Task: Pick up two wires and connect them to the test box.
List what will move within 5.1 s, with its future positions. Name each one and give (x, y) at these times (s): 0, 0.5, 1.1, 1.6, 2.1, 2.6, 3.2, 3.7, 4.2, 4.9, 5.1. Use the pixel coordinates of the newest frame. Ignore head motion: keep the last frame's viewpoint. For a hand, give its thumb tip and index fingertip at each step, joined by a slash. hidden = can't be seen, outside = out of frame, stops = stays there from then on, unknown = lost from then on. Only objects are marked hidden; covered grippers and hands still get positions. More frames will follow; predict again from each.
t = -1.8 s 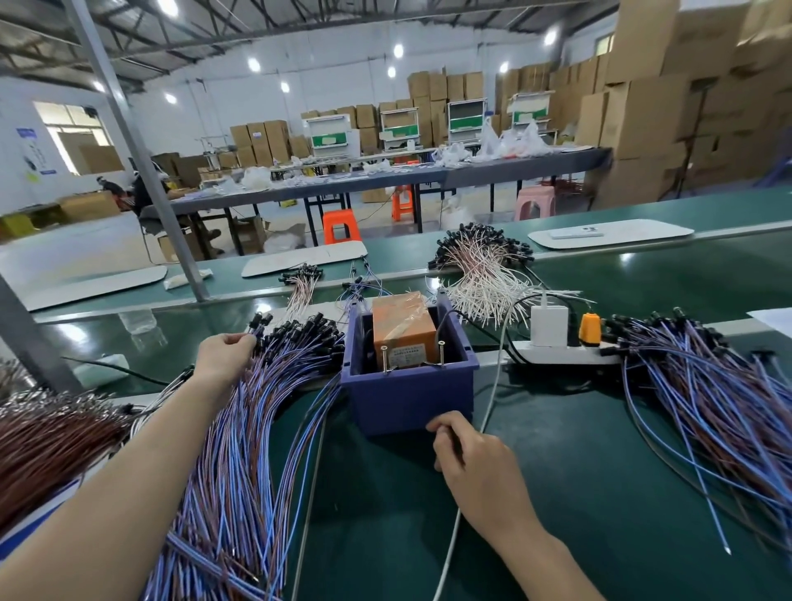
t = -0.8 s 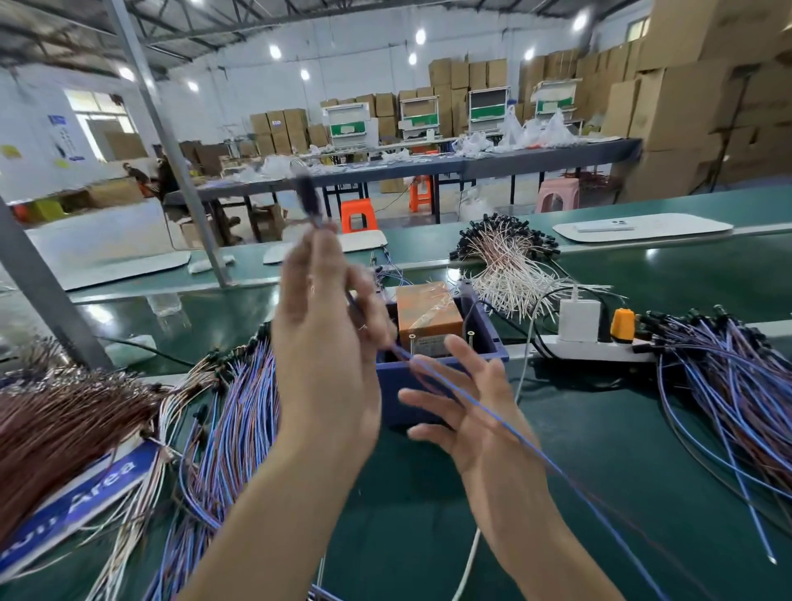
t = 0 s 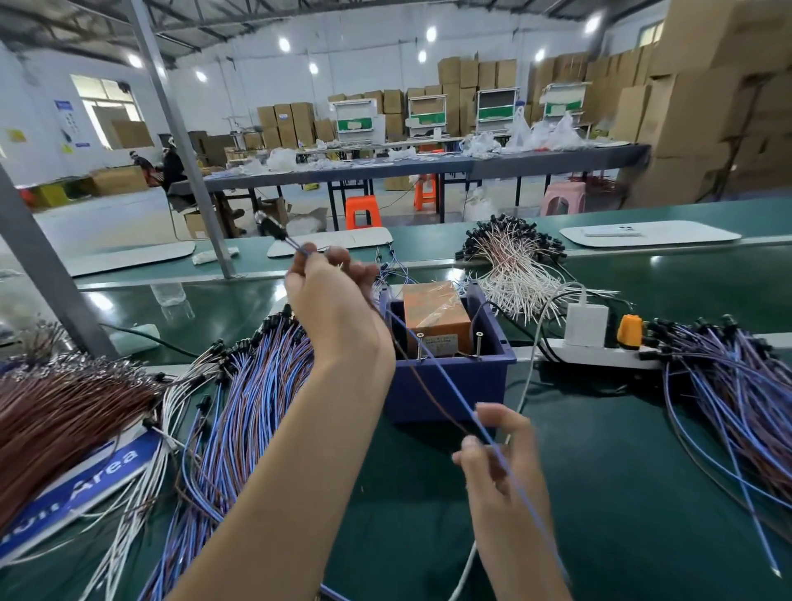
blue and brown wire pair with black socket: (415, 351) (460, 348) (458, 500) (460, 510) (457, 513) (462, 493) (458, 485) (453, 482) (455, 477) (446, 482) (444, 482)
left hand: (322, 262)/(321, 245) (368, 267)/(375, 256) (444, 416)/(464, 415) (453, 407)/(475, 416) (455, 405)/(453, 422) (453, 398)/(463, 399) (440, 396)/(443, 403) (433, 390)/(443, 386) (428, 383)/(441, 402) (429, 384)/(444, 387) (427, 383)/(443, 387)
right hand: (461, 438)/(464, 412) (519, 347)/(491, 327) (462, 427)/(438, 457) (456, 426)/(447, 403) (453, 432)/(447, 422) (459, 407)/(453, 410) (476, 395)/(479, 427) (473, 408)/(454, 406) (492, 394)/(491, 427) (484, 394)/(491, 445) (483, 396)/(489, 442)

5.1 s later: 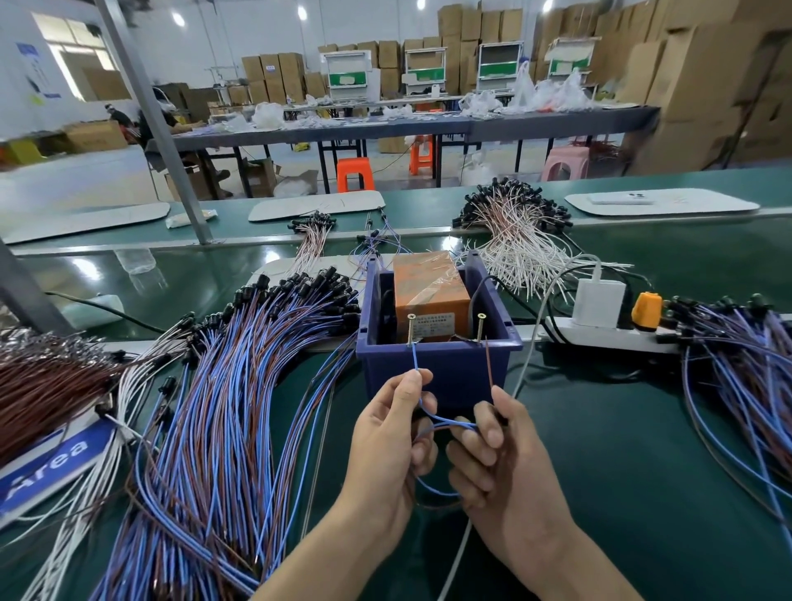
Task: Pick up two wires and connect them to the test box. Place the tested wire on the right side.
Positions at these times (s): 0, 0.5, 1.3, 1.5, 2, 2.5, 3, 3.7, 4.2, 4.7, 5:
blue and brown wire pair with black socket: (436, 492) (428, 494) (432, 500) (432, 500) (432, 496) (432, 497) (432, 496) (452, 523) (508, 504) (649, 392) outside
left hand: (418, 374)/(437, 379) (414, 369)/(432, 376) (416, 379)/(435, 388) (415, 380)/(431, 387) (415, 379)/(431, 386) (415, 380)/(429, 386) (417, 380)/(430, 388) (458, 402)/(474, 415) (485, 461)/(519, 435) (559, 306)/(562, 328) (749, 261)/(746, 276)
right hand: (484, 391)/(490, 444) (477, 398)/(482, 441) (486, 403)/(483, 437) (486, 400)/(484, 437) (487, 399)/(487, 433) (488, 399)/(489, 436) (489, 400)/(488, 435) (468, 397)/(449, 455) (532, 388)/(517, 372) outside/(763, 436) outside

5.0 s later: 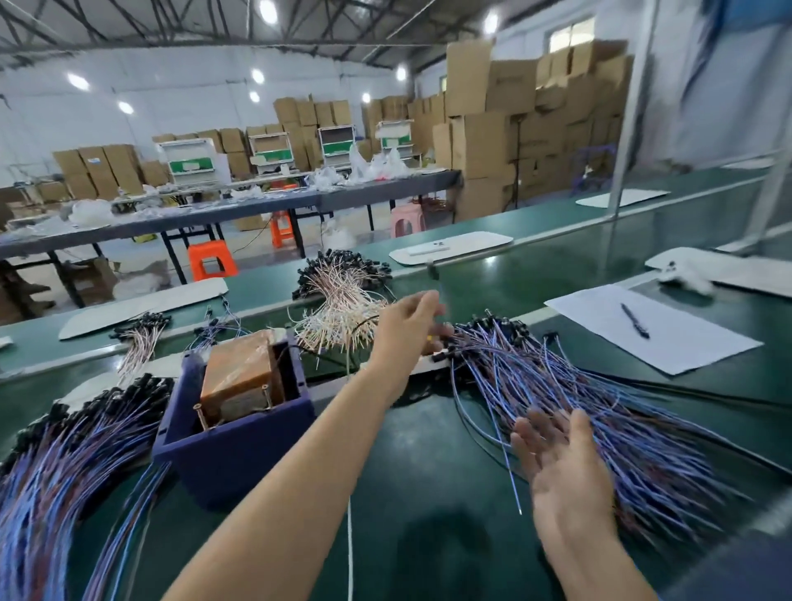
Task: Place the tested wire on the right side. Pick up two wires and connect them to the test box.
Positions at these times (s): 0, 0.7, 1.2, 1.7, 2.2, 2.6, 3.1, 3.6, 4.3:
blue and brown wire pair with black socket: hidden hidden hidden hidden hidden hidden outside (200, 474) (202, 557)
left hand: (434, 298)/(440, 307) (244, 453)/(273, 444) (98, 508)/(73, 501) (77, 483)/(68, 485) (106, 431)/(99, 443) (82, 428)/(76, 431) outside (60, 453)/(99, 442) (199, 477)/(216, 482)
right hand: (575, 410)/(547, 408) (298, 461)/(270, 460) (181, 516)/(147, 508) (212, 492)/(195, 472) (213, 493)/(193, 478) (219, 486)/(198, 473) (159, 502)/(137, 555) (177, 488)/(171, 452) (171, 471)/(154, 486)

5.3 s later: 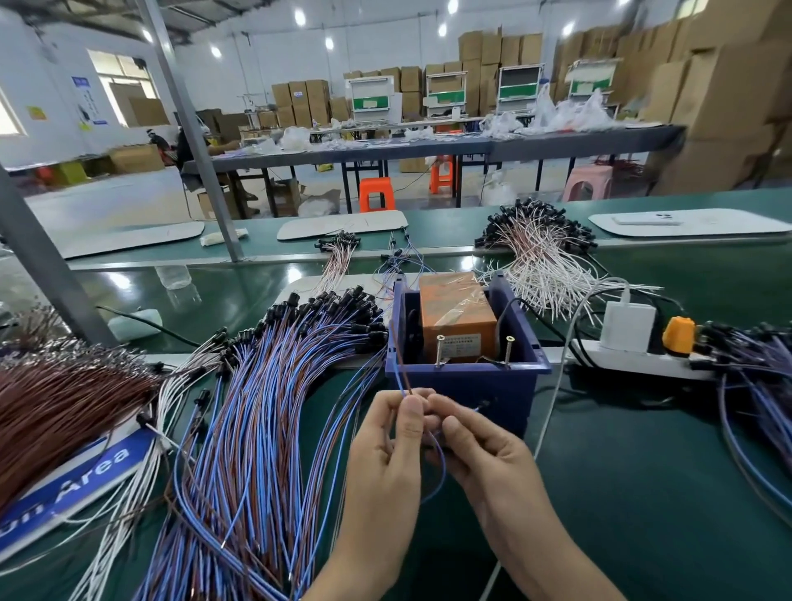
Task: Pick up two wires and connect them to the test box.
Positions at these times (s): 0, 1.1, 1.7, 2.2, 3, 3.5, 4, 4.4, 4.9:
blue and brown wire pair with black socket: (436, 491) (469, 517) (467, 525) (478, 521) (474, 523) (474, 523) (474, 524) (474, 525) (486, 505)
left hand: (418, 400)/(438, 403) (454, 429)/(468, 429) (437, 405)/(469, 437) (444, 401)/(475, 443) (444, 402)/(474, 436) (445, 403)/(475, 436) (447, 403)/(477, 437) (447, 405)/(476, 438) (462, 412)/(491, 424)
right hand: (443, 422)/(426, 393) (503, 418)/(502, 444) (515, 404)/(511, 445) (523, 397)/(514, 439) (514, 393)/(500, 433) (512, 393)/(500, 434) (513, 395)/(494, 436) (513, 393)/(498, 436) (513, 403)/(473, 429)

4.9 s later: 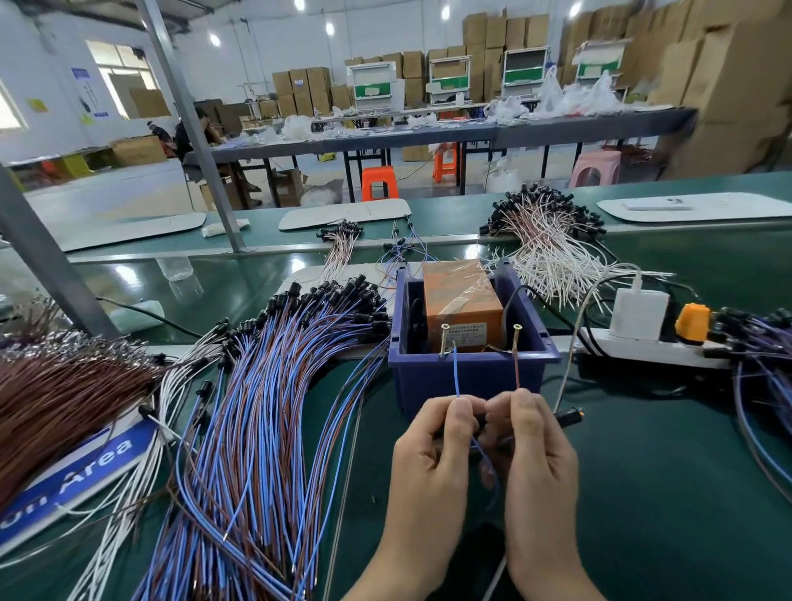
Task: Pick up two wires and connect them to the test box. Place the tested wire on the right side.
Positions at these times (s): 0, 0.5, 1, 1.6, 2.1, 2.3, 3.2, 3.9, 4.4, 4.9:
blue and brown wire pair with black socket: (493, 496) (470, 391) (492, 511) (627, 424) outside hidden hidden hidden hidden hidden
blue and brown wire pair with black socket: hidden hidden hidden hidden hidden hidden hidden hidden (315, 121) (528, 347)
left hand: (468, 401)/(498, 413) (474, 412)/(495, 412) (482, 439)/(488, 426) (485, 336)/(494, 361) outside outside (286, 309)/(286, 310) (269, 321)/(269, 330) (333, 65)/(346, 74) (424, 240)/(452, 224)
right hand: (521, 392)/(479, 418) (483, 401)/(453, 390) (509, 424)/(475, 413) outside outside outside (477, 423)/(459, 419) (485, 420)/(470, 415) (486, 418)/(470, 417) (550, 396)/(530, 368)

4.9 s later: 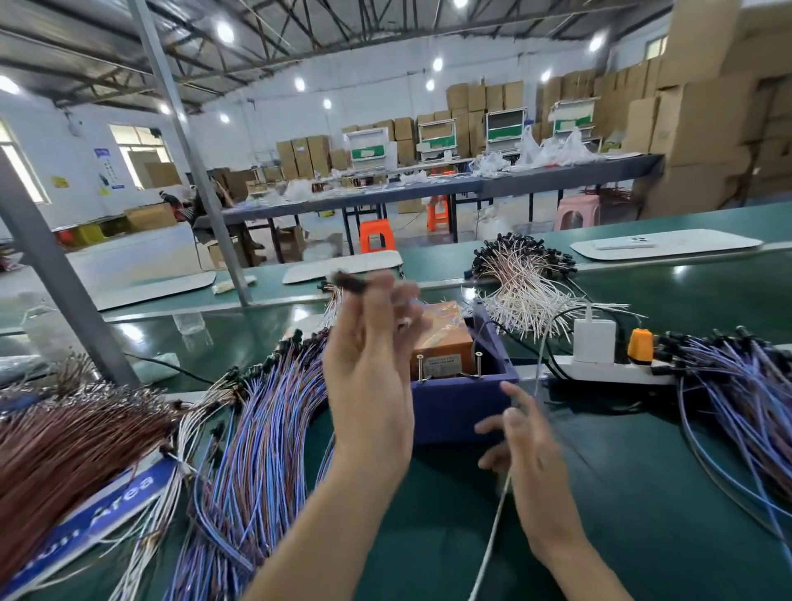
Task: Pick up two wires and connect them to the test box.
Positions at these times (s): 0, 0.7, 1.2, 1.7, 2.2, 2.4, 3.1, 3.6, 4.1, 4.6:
blue and brown wire pair with black socket: (458, 359) (480, 504) (480, 510) (469, 433) (476, 533) (480, 540) (464, 547) (468, 543) (469, 540) (459, 532)
left hand: (381, 290)/(402, 278) (456, 431)/(458, 422) (449, 430)/(455, 413) (473, 440)/(490, 419) (484, 439)/(482, 400) (497, 453)/(488, 408) (466, 433)/(485, 459) (458, 420)/(462, 449) (440, 413)/(453, 443) (438, 405)/(448, 439)
right hand: (506, 409)/(493, 389) (481, 433)/(460, 420) (490, 430)/(471, 415) (460, 445)/(436, 439) (455, 446)/(455, 488) (459, 481)/(438, 490) (464, 453)/(449, 431) (460, 448)/(456, 443) (471, 443)/(463, 442) (474, 432)/(463, 445)

